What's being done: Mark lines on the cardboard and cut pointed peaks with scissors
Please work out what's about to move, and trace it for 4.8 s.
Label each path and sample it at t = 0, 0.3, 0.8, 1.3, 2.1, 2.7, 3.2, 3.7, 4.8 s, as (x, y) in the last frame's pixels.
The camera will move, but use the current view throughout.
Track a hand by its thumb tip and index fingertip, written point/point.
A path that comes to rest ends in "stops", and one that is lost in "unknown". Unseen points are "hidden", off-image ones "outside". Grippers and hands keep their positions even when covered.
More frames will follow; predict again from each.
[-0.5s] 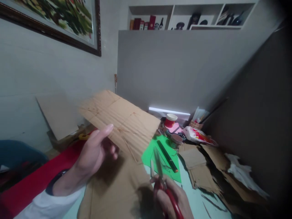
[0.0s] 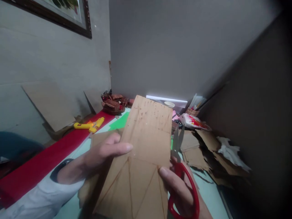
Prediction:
marked cardboard sheet: (144, 152) (159, 141) (162, 138) (163, 136) (126, 98) (147, 113) (148, 112) hidden (146, 113)
red-handled scissors: (179, 164) (189, 161) (188, 161) (171, 165) (149, 169) (150, 171) (151, 173) stops
left hand: (135, 147)/(139, 150) (143, 152)/(147, 137) (140, 156)/(144, 136) (141, 162)/(146, 146) (126, 124)/(124, 118) (143, 141)/(137, 135) (143, 144)/(137, 136) unknown
right hand: (162, 172)/(156, 150) (172, 154)/(168, 144) (171, 155)/(172, 138) unknown

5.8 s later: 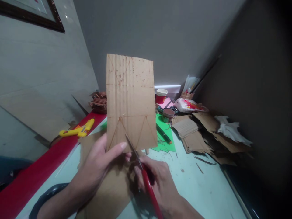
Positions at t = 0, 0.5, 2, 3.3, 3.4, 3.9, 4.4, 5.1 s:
marked cardboard sheet: (131, 102) (132, 105) (134, 113) (135, 115) (133, 116) (134, 117) (139, 116) (134, 116)
left hand: (129, 141)/(129, 134) (129, 143)/(130, 134) (128, 140)/(131, 130) (130, 142)/(132, 137) (130, 140)/(132, 134) (130, 142)/(132, 134) (134, 146)/(135, 145) (131, 142)/(134, 137)
right hand: (135, 169)/(136, 177) (132, 178)/(139, 179) (134, 182)/(146, 187) (132, 173)/(142, 185) (132, 175)/(141, 186) (134, 180)/(146, 189) (132, 180)/(141, 190) (130, 171)/(140, 186)

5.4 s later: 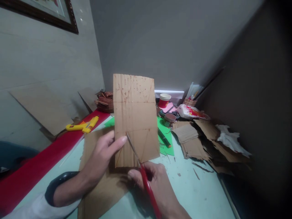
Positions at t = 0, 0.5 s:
left hand: (128, 135)/(132, 131) (131, 139)/(135, 136)
right hand: (128, 172)/(138, 183) (133, 180)/(134, 180)

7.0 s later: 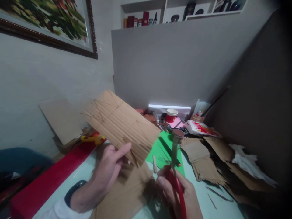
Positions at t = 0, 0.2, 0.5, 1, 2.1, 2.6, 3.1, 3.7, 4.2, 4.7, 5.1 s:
marked cardboard sheet: (123, 125) (127, 133) (131, 138) (125, 133) (125, 131) (129, 133) (126, 131) (138, 139) (140, 140) (127, 132) (114, 127)
red-handled scissors: (173, 169) (177, 172) (182, 176) (186, 180) (208, 169) (192, 165) (188, 168) (182, 172) (180, 171) (176, 170) (159, 187)
triangular cardboard offcut: hidden (152, 169) (155, 171) (158, 175) (177, 164) (172, 172) (153, 176) stops
left hand: (132, 143)/(130, 148) (146, 161)/(145, 169) (141, 156)/(143, 152) (139, 158)/(135, 170) (132, 146)/(127, 153) (117, 144)/(110, 135) (117, 144)/(112, 138) (131, 150)/(132, 147) unknown
right hand: (155, 173)/(157, 180) (156, 175)/(161, 169) (160, 172)/(164, 177) (166, 176)/(169, 178) (182, 160)/(191, 178) (174, 162)/(180, 174) unknown

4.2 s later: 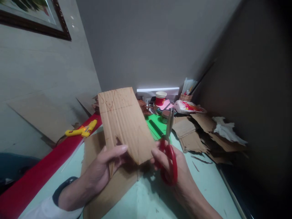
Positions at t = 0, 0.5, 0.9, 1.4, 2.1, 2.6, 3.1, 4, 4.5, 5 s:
marked cardboard sheet: (125, 125) (111, 119) (94, 115) (101, 117) (95, 115) (95, 114) (89, 112) (101, 107) (101, 109) hidden
red-handled scissors: (166, 147) (162, 148) (146, 165) (140, 167) (140, 165) (141, 165) (139, 164) (140, 159) (142, 161) (135, 173)
right hand: (150, 146)/(154, 148) (146, 152)/(150, 157) (133, 175)/(139, 173) (125, 180)/(133, 178) (126, 176)/(136, 176) (129, 173)/(141, 177) (129, 170)/(139, 178) (134, 159)/(142, 173) (132, 162)/(140, 176) (124, 183)/(138, 189)

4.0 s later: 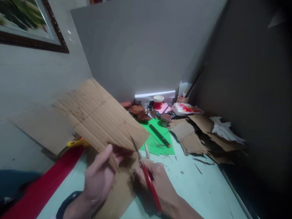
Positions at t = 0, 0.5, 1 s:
red-handled scissors: (142, 165) (144, 168) (138, 181)
left hand: (114, 141)/(118, 139) (125, 149)/(124, 148) unknown
right hand: (136, 166)/(145, 180) (134, 170)/(144, 183) (128, 193)/(142, 198)

